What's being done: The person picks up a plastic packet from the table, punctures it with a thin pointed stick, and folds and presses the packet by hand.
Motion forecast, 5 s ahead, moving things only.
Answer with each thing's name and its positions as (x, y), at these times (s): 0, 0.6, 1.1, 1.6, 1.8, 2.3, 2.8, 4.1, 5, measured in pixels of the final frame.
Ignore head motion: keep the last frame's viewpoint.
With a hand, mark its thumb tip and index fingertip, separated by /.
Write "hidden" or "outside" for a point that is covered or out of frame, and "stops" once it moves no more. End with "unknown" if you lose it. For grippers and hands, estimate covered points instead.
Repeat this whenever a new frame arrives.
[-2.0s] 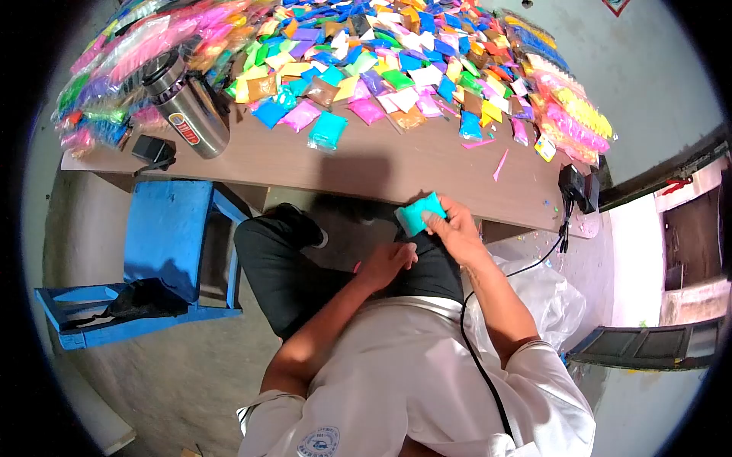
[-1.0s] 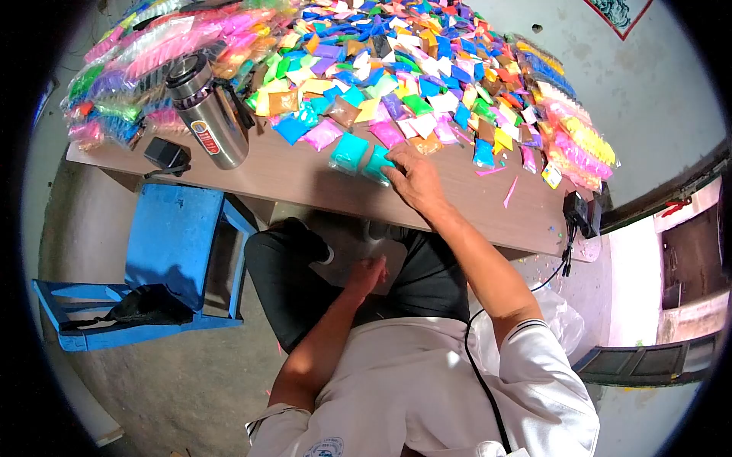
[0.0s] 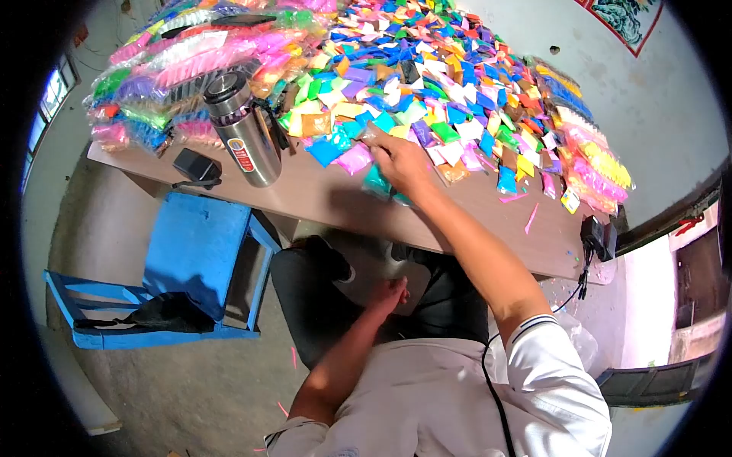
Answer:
teal packet with pink specks: (340, 141) (335, 130) (440, 246) (460, 289) (460, 295) (470, 293) (461, 292) (438, 288) (436, 289)
left hand: (405, 278)/(405, 295) (391, 272)/(394, 288) (408, 276)/(410, 291) (451, 299)/(449, 308) (457, 301)/(454, 308) (454, 300)/(448, 310) (419, 279)/(427, 299) (428, 284)/(435, 297) (426, 287)/(433, 301)
right hand: (376, 149)/(374, 145) (344, 129)/(349, 134) (451, 248)/(443, 231) (467, 299)/(459, 282) (466, 302)/(461, 292) (482, 292)/(481, 285) (467, 286)/(466, 284) (444, 302)/(441, 284) (441, 296)/(442, 287)

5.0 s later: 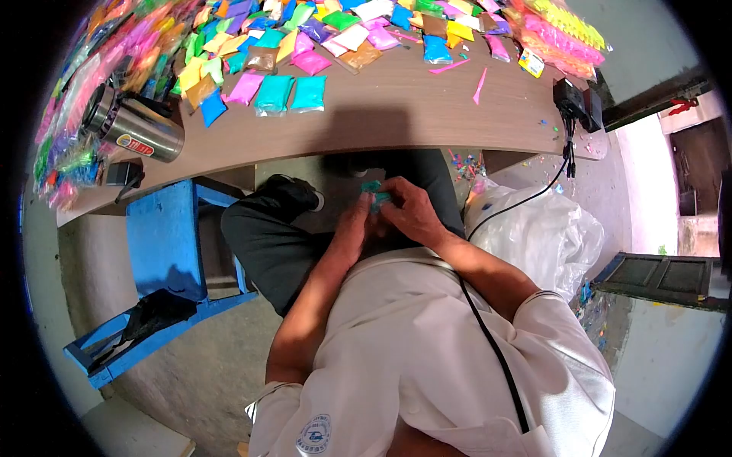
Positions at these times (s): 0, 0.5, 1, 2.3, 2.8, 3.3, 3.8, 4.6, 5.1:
right hand: (382, 201)/(381, 190) (387, 202)/(379, 190) (390, 204)/(380, 187) (395, 197)/(393, 194) (395, 193)/(391, 194) (389, 195)/(384, 195) (392, 192)/(387, 186) (395, 196)/(389, 196) (393, 198)/(390, 203)

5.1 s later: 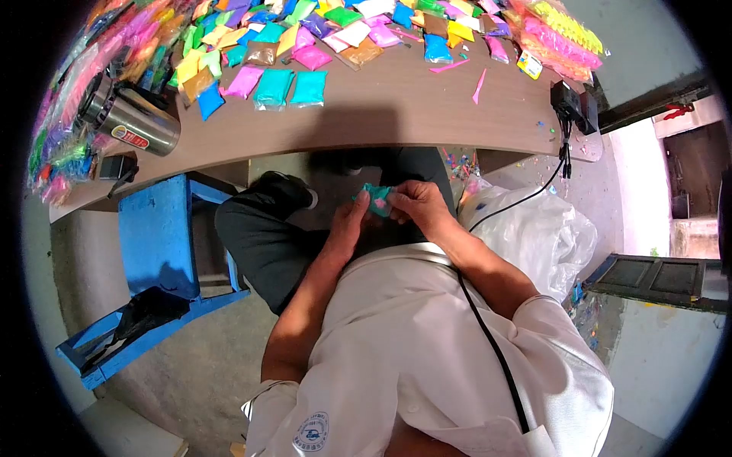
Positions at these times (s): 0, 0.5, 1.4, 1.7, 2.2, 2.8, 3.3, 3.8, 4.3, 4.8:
teal packet with pink specks: (377, 200) (389, 199) (388, 203) (386, 202) (391, 204) (393, 205) (394, 203) (389, 201) (381, 198) (385, 207)
left hand: (363, 193)/(376, 212) (351, 194)/(363, 213) (371, 198)/(387, 204) (368, 195)/(385, 206) (376, 195)/(374, 212) (370, 194)/(373, 218) (379, 197)/(379, 215) (379, 200)/(381, 216) (386, 206)/(391, 210) (391, 211)/(391, 213)
right hand: (391, 195)/(388, 200) (404, 192)/(400, 192) (401, 193)/(396, 191) (402, 196)/(398, 191) (404, 191)/(401, 192) (407, 190)/(403, 195) (403, 186)/(401, 189) (393, 198)/(392, 199) (400, 200)/(392, 195) (402, 202)/(399, 199)

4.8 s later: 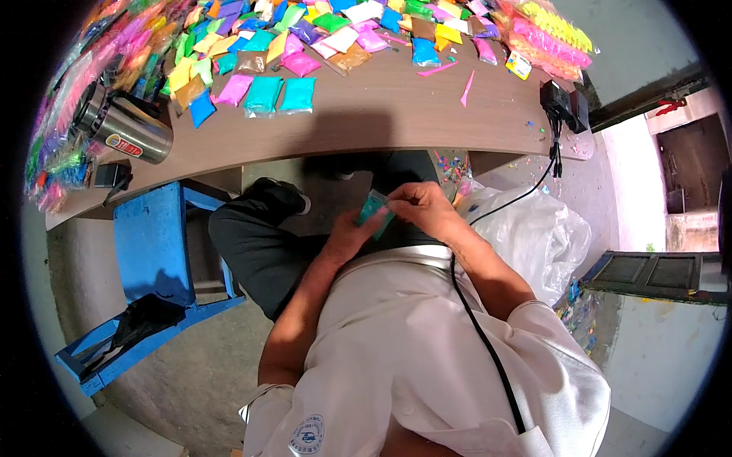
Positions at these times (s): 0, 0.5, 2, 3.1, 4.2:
teal packet with pink specks: (375, 211) (376, 206) (383, 209) (386, 204) (378, 154)
left hand: (381, 215)/(381, 217) (380, 209)/(384, 216) (374, 203)/(378, 217) (374, 209)/(376, 212) (358, 159)/(371, 178)
right hand: (392, 205)/(389, 203) (389, 195)/(390, 195) (392, 194)/(390, 192) (396, 186)/(393, 184) (462, 91)/(477, 102)

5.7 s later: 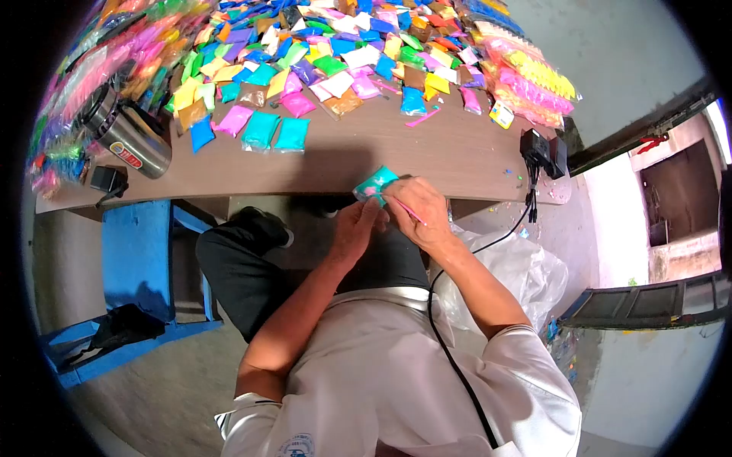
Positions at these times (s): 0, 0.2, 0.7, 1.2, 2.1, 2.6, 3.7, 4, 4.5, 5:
thin pointed pink stick: (407, 210) (400, 207) (396, 204) (395, 199) (397, 192) (389, 201) (390, 183) (391, 184) (396, 193) (400, 192)
right hand: (391, 199)/(390, 194) (386, 198)/(384, 192) (382, 196)/(380, 189) (381, 191)/(381, 188) (387, 185)/(387, 182) (379, 195)/(381, 191) (381, 181)/(384, 183) (382, 181)/(384, 182) (385, 195)/(385, 191) (389, 190)/(390, 189)

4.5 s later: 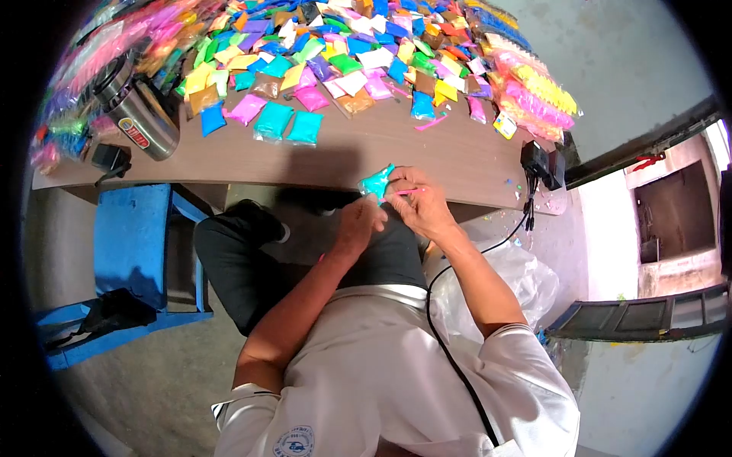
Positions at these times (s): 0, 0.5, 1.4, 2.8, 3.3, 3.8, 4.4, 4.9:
right hand: (394, 193)/(393, 189) (398, 189)/(399, 188) (391, 192)/(393, 189) (391, 191)/(394, 189) (392, 188)/(394, 187) (396, 185)/(404, 188) (402, 175)/(408, 179) (400, 182)/(404, 183)

